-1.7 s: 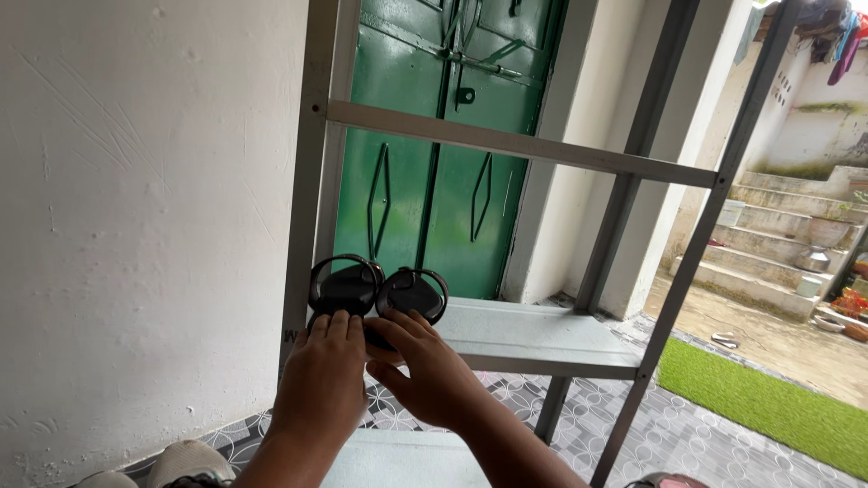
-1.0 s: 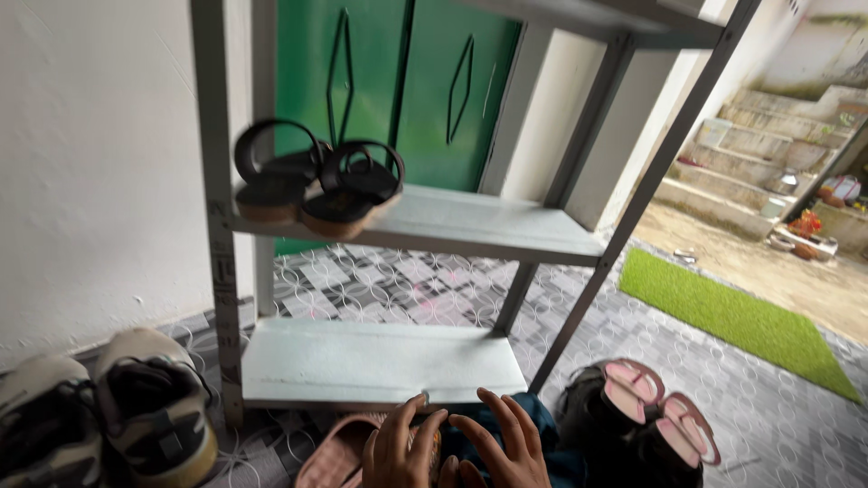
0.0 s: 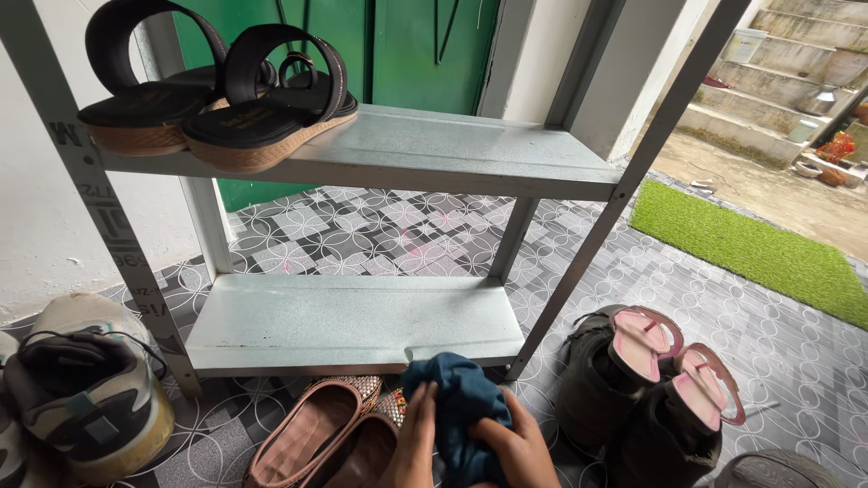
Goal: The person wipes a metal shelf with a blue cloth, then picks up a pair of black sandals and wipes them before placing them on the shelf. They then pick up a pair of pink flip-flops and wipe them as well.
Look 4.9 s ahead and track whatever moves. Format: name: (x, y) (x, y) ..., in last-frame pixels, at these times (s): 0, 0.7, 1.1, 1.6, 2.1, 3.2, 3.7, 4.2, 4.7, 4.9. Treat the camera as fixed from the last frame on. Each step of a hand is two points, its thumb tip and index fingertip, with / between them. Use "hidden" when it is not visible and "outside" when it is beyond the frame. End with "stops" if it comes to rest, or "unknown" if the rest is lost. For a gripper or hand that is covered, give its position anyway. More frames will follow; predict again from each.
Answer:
dark blue cloth: (458, 413) (414, 382) (416, 425) (416, 417) (429, 425) (774, 396) (807, 409) (781, 368) (558, 461) (520, 484)
pink flip-flop with beaded strap: (642, 342) (642, 342) (642, 342) (642, 342) (642, 342) (642, 342) (680, 345) (629, 354) (429, 444) (443, 420)
pink flip-flop with beaded strap: (704, 385) (704, 385) (704, 385) (704, 385) (704, 385) (704, 385) (755, 367) (785, 418) (629, 446) outside
left hand: (451, 435)/(428, 381) (382, 454)/(379, 391) (404, 438)/(417, 403) (403, 422)/(401, 386) (452, 430)/(425, 398) (649, 425)/(660, 367) (696, 402)/(704, 392) (642, 413)/(665, 394) (448, 487)/(463, 456) outside/(431, 483)
right hand: (479, 427)/(474, 398) (458, 393)/(473, 360) (408, 429)/(423, 373) (404, 460)/(437, 366) (439, 464)/(432, 396) (768, 398)/(800, 384) (794, 409)/(829, 405) (780, 369)/(790, 341) (527, 450)/(495, 403) (489, 478)/(462, 436)

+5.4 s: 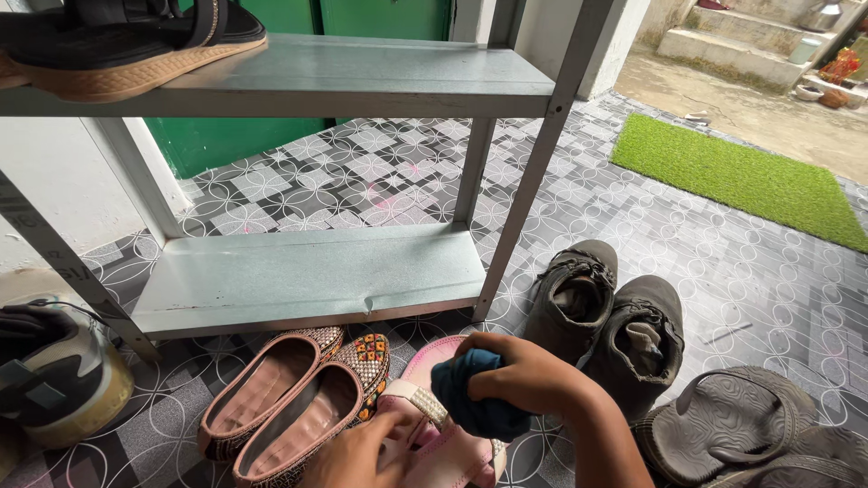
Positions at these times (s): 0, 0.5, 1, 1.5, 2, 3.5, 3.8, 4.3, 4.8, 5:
dark blue cloth: (475, 394) (480, 392) (444, 360) (440, 393) (461, 367) (451, 339) (482, 325) (473, 331) (459, 336) (376, 358)
pink flip-flop with beaded strap: (418, 393) (426, 389) (427, 404) (417, 398) (428, 390) (386, 371) (407, 361) (393, 358) (371, 346) (394, 312)
left hand: (409, 457)/(407, 413) (430, 401)/(430, 395) (397, 381)/(417, 394) (388, 371)/(429, 375) (386, 366)/(434, 374) (364, 347)/(396, 324) (356, 344)/(397, 329) (329, 332)/(391, 321) (296, 318)/(374, 310) (310, 314)/(376, 313)
right hand: (473, 394)/(457, 364) (479, 388)/(466, 357) (450, 377)/(435, 330) (440, 405)/(421, 365) (463, 374)/(451, 336) (458, 359)/(447, 316) (479, 342)/(476, 296) (472, 348)/(464, 305) (465, 359)/(448, 316) (398, 403)/(374, 351)

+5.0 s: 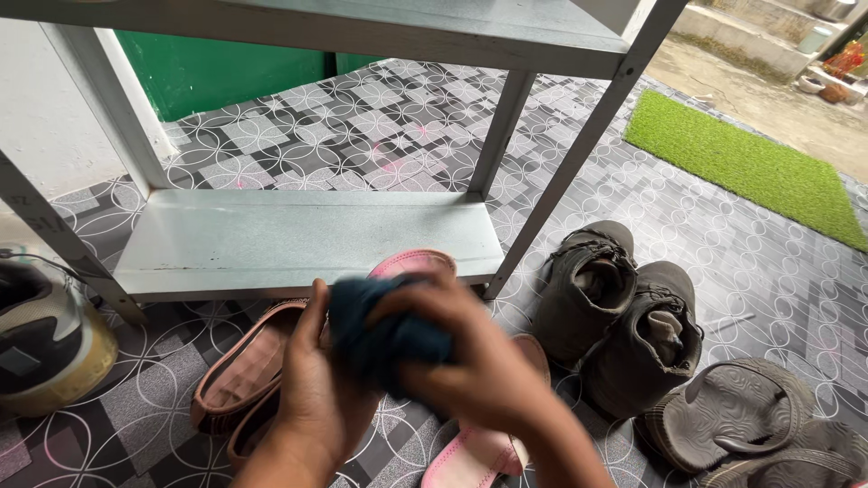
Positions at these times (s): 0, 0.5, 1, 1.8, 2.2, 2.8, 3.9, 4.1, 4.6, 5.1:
dark blue cloth: (387, 332) (430, 308) (418, 357) (436, 330) (415, 357) (416, 315) (477, 348) (460, 360) (424, 376) (484, 380)
pink flip-flop with beaded strap: (400, 282) (366, 297) (331, 286) (382, 336) (372, 330) (334, 338) (351, 317) (357, 297) (368, 293) (399, 275)
left hand: (311, 281)/(381, 283) (294, 278)/(365, 260) (223, 278)/(327, 266) (375, 320)/(389, 321) (365, 316)/(382, 311) (405, 344)/(394, 330) (343, 298)/(356, 291) (326, 284)/(342, 275) (322, 296)/(367, 269) (382, 378)/(391, 312)
right hand: (411, 383)/(385, 325) (446, 341)/(429, 291) (442, 390)/(411, 356) (454, 365)/(424, 319) (437, 393)/(404, 348) (425, 363)/(403, 301) (475, 364)/(466, 315) (462, 375)/(444, 328) (438, 343)/(424, 309) (510, 455)/(524, 340)

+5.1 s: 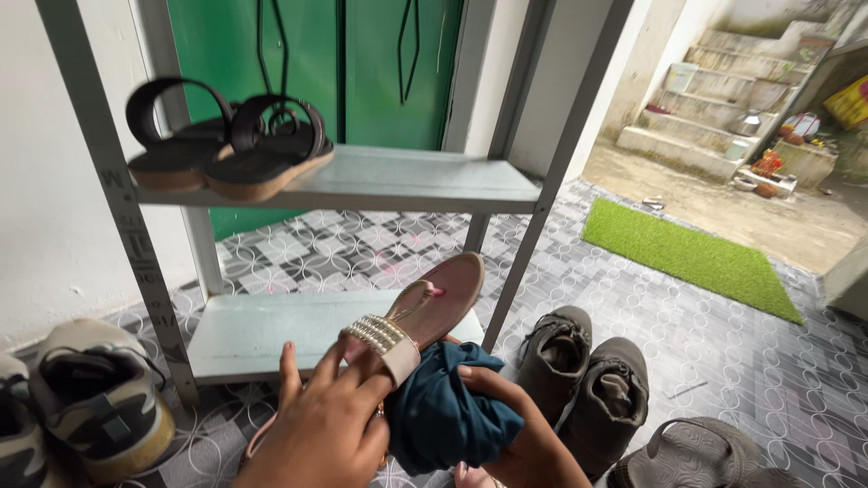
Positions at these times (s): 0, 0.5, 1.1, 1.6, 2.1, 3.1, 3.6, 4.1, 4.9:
dark blue cloth: (449, 407) (484, 332) (474, 273) (436, 234) (431, 247) (459, 448) outside (468, 463) (440, 436)
pink flip-flop with beaded strap: (393, 339) (430, 240) (401, 167) (364, 179) (360, 179) (340, 155) stops
pink flip-flop with beaded strap: (475, 477) (475, 477) (475, 477) (475, 477) (475, 477) (475, 477) (466, 482) (450, 445) (460, 418)
left hand: (382, 418)/(388, 369) (351, 314)/(398, 246) (386, 225)/(401, 216) (365, 221)/(375, 206) (359, 225)/(353, 221) (406, 429)/(405, 398) (444, 464)/(450, 458) (423, 441)/(445, 462) (391, 407)/(446, 431)
right hand: (467, 458)/(474, 378) (508, 330)/(499, 288) (509, 239)/(487, 250) (468, 199)/(451, 215) (463, 210)/(441, 229) (453, 435)/(460, 402) (469, 471)/(482, 440) (461, 460)/(471, 411) (444, 460)/(420, 400)

